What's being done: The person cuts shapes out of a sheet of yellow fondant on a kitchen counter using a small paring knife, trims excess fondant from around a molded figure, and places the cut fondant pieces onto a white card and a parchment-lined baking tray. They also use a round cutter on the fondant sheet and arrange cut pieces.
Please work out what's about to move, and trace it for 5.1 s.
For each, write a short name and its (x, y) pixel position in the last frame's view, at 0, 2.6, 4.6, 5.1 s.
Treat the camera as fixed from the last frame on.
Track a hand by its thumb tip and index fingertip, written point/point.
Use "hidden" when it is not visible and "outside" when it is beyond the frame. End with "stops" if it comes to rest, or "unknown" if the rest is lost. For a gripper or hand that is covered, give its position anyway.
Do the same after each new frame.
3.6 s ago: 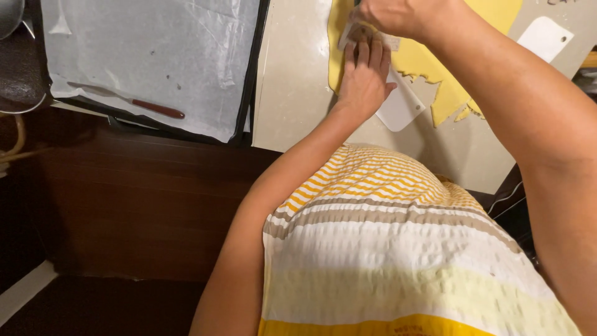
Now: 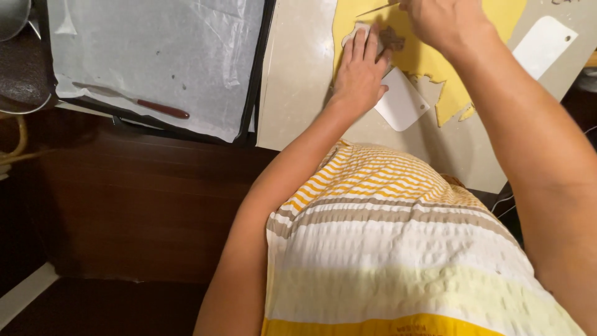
paring knife with teal handle: hidden (402, 16) hidden (427, 36)

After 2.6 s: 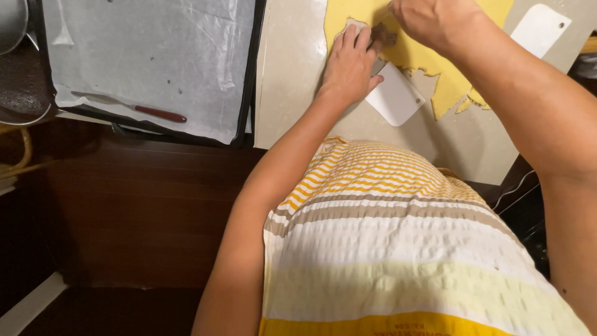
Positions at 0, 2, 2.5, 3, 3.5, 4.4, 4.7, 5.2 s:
paring knife with teal handle: (392, 7) hidden (418, 26) (413, 35) (406, 41) (423, 34) (425, 38) (409, 54)
left hand: (380, 80)/(379, 33) (380, 78)/(378, 30) (380, 80)/(379, 33) (379, 80)/(380, 35) (378, 78)/(380, 34) (376, 78)/(379, 34) (378, 74)/(380, 35) (362, 52)/(375, 38)

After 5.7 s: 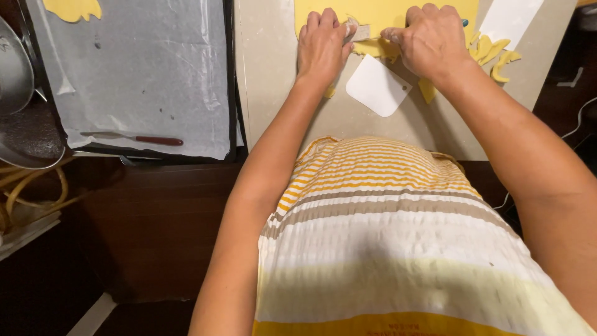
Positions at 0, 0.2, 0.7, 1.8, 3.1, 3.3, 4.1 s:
paring knife with teal handle: (392, 36) (394, 37) (410, 44) (364, 56) (376, 65) (373, 64) (378, 65)
cardboard shape template: (353, 30) (353, 33) (356, 32) (348, 35) (353, 38) (353, 38) (348, 42)
left hand: (352, 48)/(353, 30) (351, 48)/(352, 30) (349, 47)/(351, 34) (339, 47)/(354, 36) (339, 50)/(345, 39) (339, 50)/(346, 38) (336, 42)/(345, 38)
right hand: (395, 35)/(390, 38) (402, 37)/(395, 41) (410, 50)/(406, 45) (369, 69)/(372, 71) (383, 72)/(376, 64) (383, 74)/(376, 63) (385, 67)/(374, 64)

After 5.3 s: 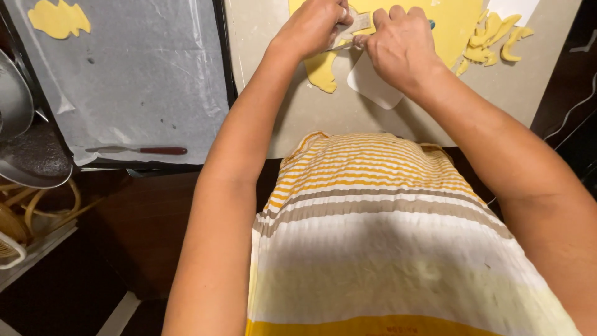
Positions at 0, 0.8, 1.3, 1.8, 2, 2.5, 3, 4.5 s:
paring knife with teal handle: (359, 43) (375, 40) (381, 44) (412, 40) (416, 22) (370, 5) (355, 0) (337, 10)
cardboard shape template: (350, 25) (352, 23) (352, 22) (356, 17) (339, 15) (351, 13) (351, 10) (342, 12)
left hand: (334, 31)/(349, 22) (333, 31)/(346, 24) (333, 30)/(347, 23) (340, 26)/(349, 20) (358, 37)/(358, 28) (410, 53)/(387, 11) (414, 50)/(391, 15) (413, 48)/(398, 2)
right hand: (361, 43)/(379, 51) (381, 40)/(379, 42) (390, 49)/(377, 41) (418, 51)/(410, 39) (424, 36)/(420, 20) (384, 3)/(376, 4) (373, 7)/(359, 4) (369, 9)/(364, 2)

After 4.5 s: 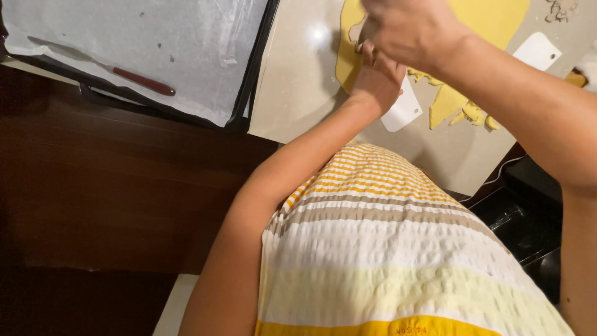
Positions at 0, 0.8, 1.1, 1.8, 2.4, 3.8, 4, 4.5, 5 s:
paring knife with teal handle: (366, 26) (392, 34) (379, 34) (495, 82) (397, 143) (383, 121) (385, 113) (381, 124) (387, 137)
cardboard shape template: (357, 33) (372, 24) (372, 22) (403, 42) (407, 57) (345, 139) stops
long yellow fondant offcut: hidden hidden hidden hidden hidden (356, 88) (360, 86) (362, 91) (352, 62)
left hand: (401, 91)/(404, 48) (391, 80)/(401, 48) (406, 76)/(407, 44) (380, 65)/(391, 29) (371, 73)/(384, 29) (334, 107)/(347, 81) (348, 97)/(364, 76) (345, 102)/(361, 95) (332, 66)/(342, 56)
right hand: (393, 39)/(389, 31) (398, 49)/(390, 28) (388, 47)/(393, 32) (496, 99)/(491, 80) (400, 147)/(413, 130) (384, 137)/(394, 127) (390, 130)/(399, 119) (387, 140)/(394, 129) (394, 154)/(398, 140)

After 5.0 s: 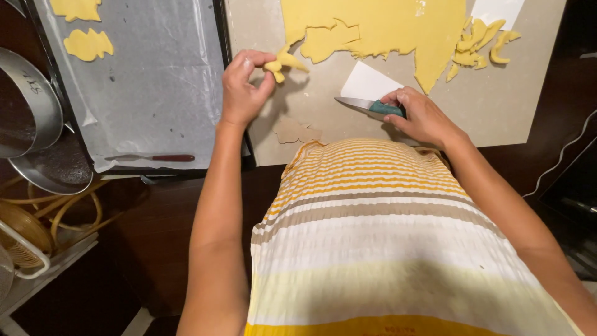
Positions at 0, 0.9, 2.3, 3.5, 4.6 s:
paring knife with teal handle: (371, 105) (367, 37) (384, 88) (450, 104) (395, 79)
white plastic scraper card: (369, 87) (369, 87) (361, 115) stops
long yellow fondant offcut: (285, 61) (265, 86) hidden hidden hidden
small yellow fondant offcut: hidden hidden (358, 45) (435, 72) (446, 35)
left hand: (269, 74)/(271, 62) (262, 97)/(263, 85) (337, 105)/(339, 77) (436, 74)/(436, 58) (347, 60)/(356, 39)
right hand: (385, 119)/(385, 102) (392, 48)/(387, 34) (390, 102)/(393, 84) (453, 124)/(458, 107) (400, 94)/(404, 74)

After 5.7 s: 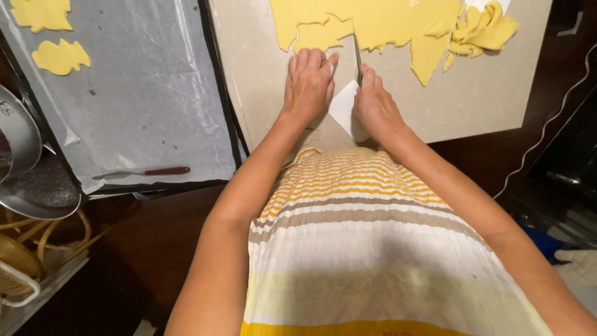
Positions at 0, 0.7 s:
paring knife with teal handle: (359, 67) (403, 92)
left hand: (330, 80)/(337, 56) (314, 119)/(308, 104)
right hand: (359, 91)/(365, 66) (380, 116)/(386, 95)

